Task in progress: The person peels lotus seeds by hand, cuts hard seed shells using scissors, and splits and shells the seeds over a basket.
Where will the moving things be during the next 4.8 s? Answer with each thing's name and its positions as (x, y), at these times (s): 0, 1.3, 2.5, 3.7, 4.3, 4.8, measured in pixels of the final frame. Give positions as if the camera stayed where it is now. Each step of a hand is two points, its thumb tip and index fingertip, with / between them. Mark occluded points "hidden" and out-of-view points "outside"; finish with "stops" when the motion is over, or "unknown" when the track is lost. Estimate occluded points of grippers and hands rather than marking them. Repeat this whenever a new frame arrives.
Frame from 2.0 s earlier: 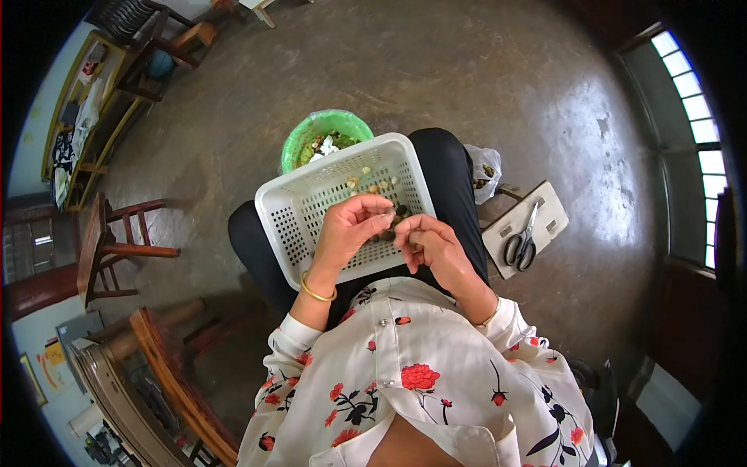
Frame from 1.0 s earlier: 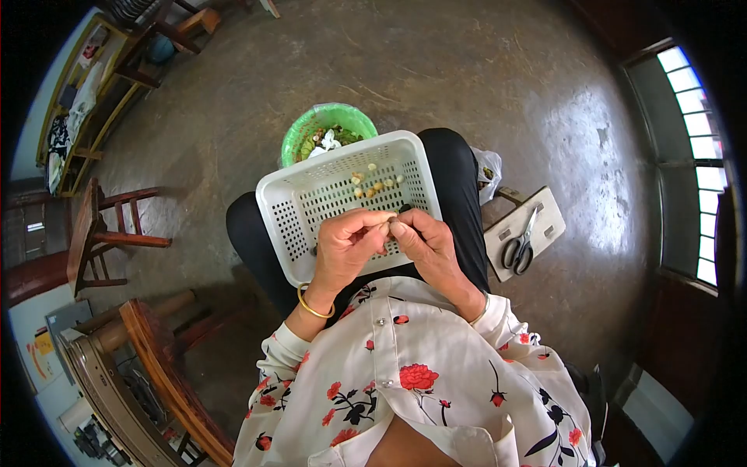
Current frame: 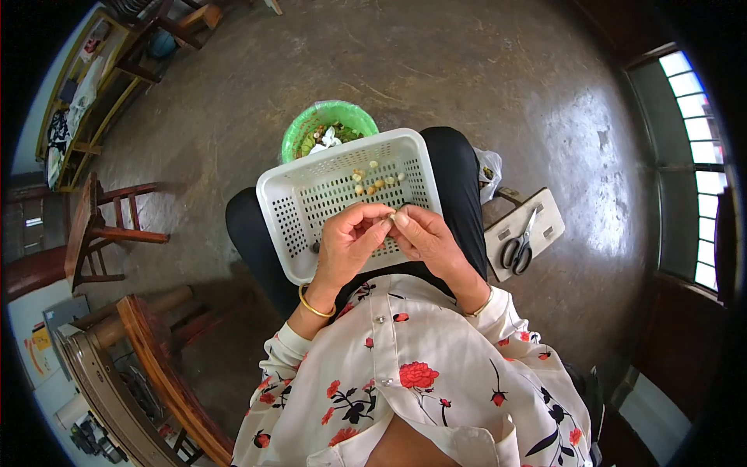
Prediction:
left hand: (384, 223)/(390, 214) (386, 223)/(389, 213) (311, 127)/(304, 112) (403, 357)/(408, 353) (410, 362)/(421, 349) (393, 226)/(395, 212)
right hand: (403, 212)/(395, 237) (406, 210)/(407, 239) (408, 203)/(381, 206) (419, 203)/(410, 216) (413, 212)/(394, 199) (411, 219)/(391, 200)

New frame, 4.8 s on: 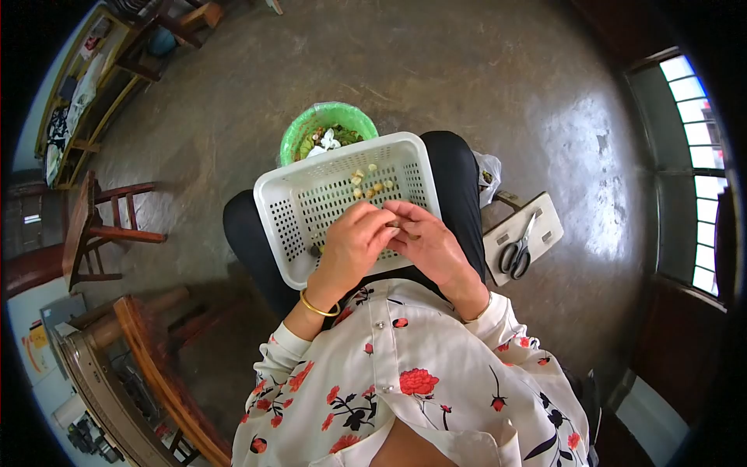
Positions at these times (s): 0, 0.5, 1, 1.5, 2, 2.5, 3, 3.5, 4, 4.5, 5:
brownish lotus seed: (393, 225) (385, 231) (381, 229) (380, 226) (385, 227) (387, 227) (368, 224) (361, 216) (354, 272) hidden hidden
left hand: (392, 231)/(394, 217) (383, 238)/(385, 220) (378, 236)/(380, 222) (374, 234)/(383, 220) (375, 232)/(384, 223) (377, 227)/(384, 222) (380, 229)/(380, 215) (365, 219)/(371, 197) (352, 277)/(349, 264) outside (326, 207)/(324, 198)
right hand: (410, 224)/(390, 205) (398, 221)/(387, 235) (390, 228)/(390, 241) (383, 231)/(385, 230) (396, 218)/(395, 246) (396, 220)/(400, 245) (390, 220)/(393, 244) (408, 213)/(403, 234) (329, 113)/(340, 119) (416, 197)/(414, 207) (434, 204)/(427, 218)

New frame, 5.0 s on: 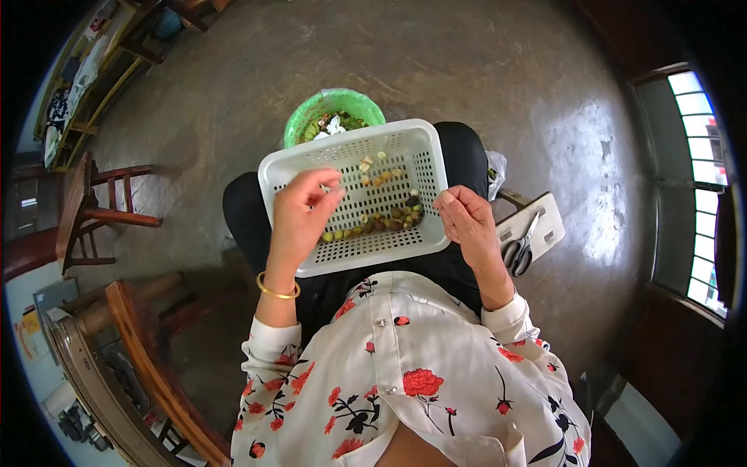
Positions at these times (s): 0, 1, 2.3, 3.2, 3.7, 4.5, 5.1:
pale lotus seed: (364, 218) hidden (392, 205) (388, 201) (379, 197) (353, 175) (361, 170)
left hand: (335, 191)/(334, 181) (344, 201)/(341, 171) (389, 214)/(393, 203) (378, 213)/(387, 193) (373, 207)/(379, 192) (346, 186)/(347, 176) (352, 173)/(346, 153)
right hand: (446, 194)/(438, 208) (442, 197)/(434, 209) (403, 208)/(398, 209) (395, 205)/(393, 203) (400, 203)/(393, 206) (355, 102)/(354, 101) (394, 160)/(371, 175)

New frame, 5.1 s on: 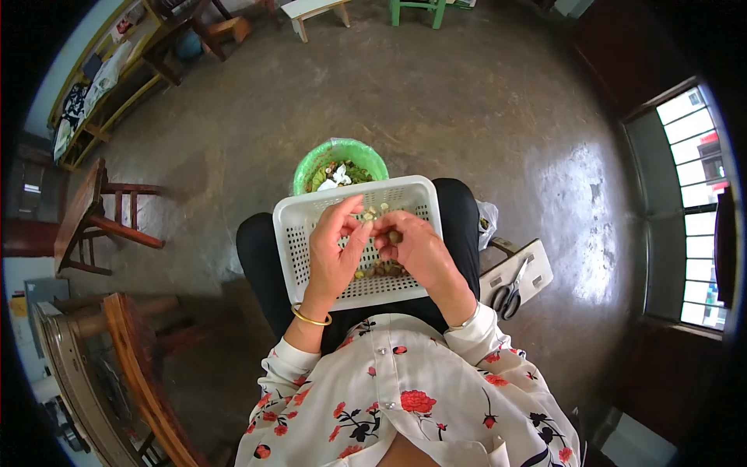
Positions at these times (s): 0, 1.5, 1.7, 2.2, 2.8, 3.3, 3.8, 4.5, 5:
black-handled scissors: (512, 290) (512, 290) (512, 290) (512, 290) (512, 290) (511, 287) (518, 285) (465, 296) (437, 303)

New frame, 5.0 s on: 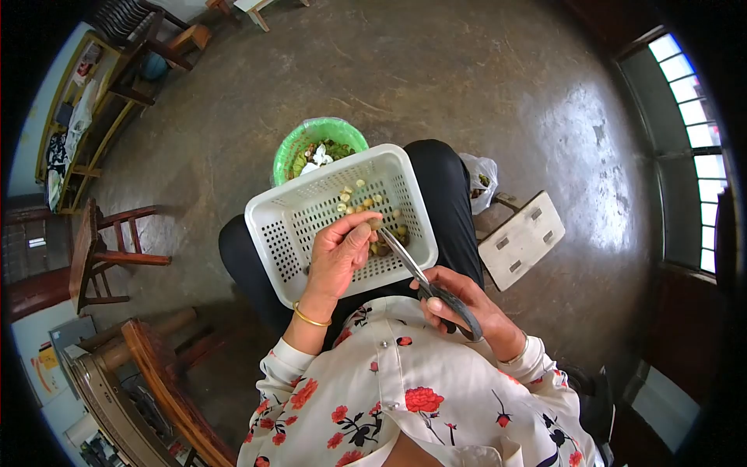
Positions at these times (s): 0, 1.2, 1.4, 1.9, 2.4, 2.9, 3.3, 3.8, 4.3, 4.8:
black-handled scissors: (425, 285) (419, 290) (419, 290) (428, 236) (426, 233) (416, 239) (416, 239) (421, 237) (425, 232) (414, 237)
olive-brown lotus seed: (376, 223) (372, 226) (370, 225) (400, 250) (396, 250) (395, 256) (392, 262) (396, 266) (390, 260) (384, 263)
left hand: (364, 226)/(376, 214) (364, 232)/(372, 218) (358, 227)/(370, 217) (393, 250)/(401, 242) (391, 257)/(394, 243) (389, 265)/(398, 245) (393, 266)/(394, 247) (390, 265)/(399, 256) (388, 272)/(394, 254) (380, 270)/(392, 250)
right hand: (429, 302)/(417, 290) (413, 304)/(409, 288) (413, 310)/(415, 286) (408, 258)/(412, 226) (407, 252)/(411, 224) (405, 258)/(408, 228) (402, 261)/(403, 232) (403, 265)/(402, 237) (404, 255)/(406, 228) (393, 266)/(400, 233)

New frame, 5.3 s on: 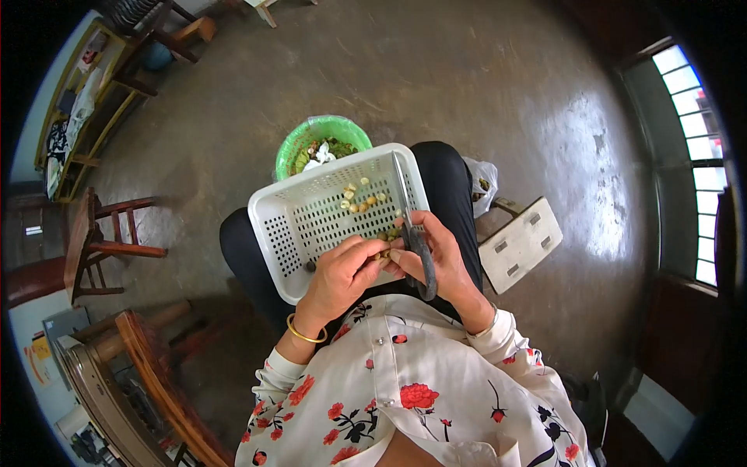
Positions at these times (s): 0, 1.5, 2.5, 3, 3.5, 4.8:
black-handled scissors: (412, 233) (445, 126) (406, 111) (355, 254) (361, 274) (373, 277)
black lotus seed: hidden hidden (252, 175) (297, 180) (301, 210) (310, 211)
left hand: (380, 261)/(385, 245) (297, 187)/(284, 193) (258, 180)/(264, 168) (284, 182)/(305, 176) (288, 209)/(311, 207) (295, 209)/(317, 210)
right hand: (395, 256)/(399, 224) (429, 131)/(430, 122) (391, 119)/(399, 107) (351, 274)/(342, 251) (353, 296)/(354, 274) (360, 295)/(364, 264)

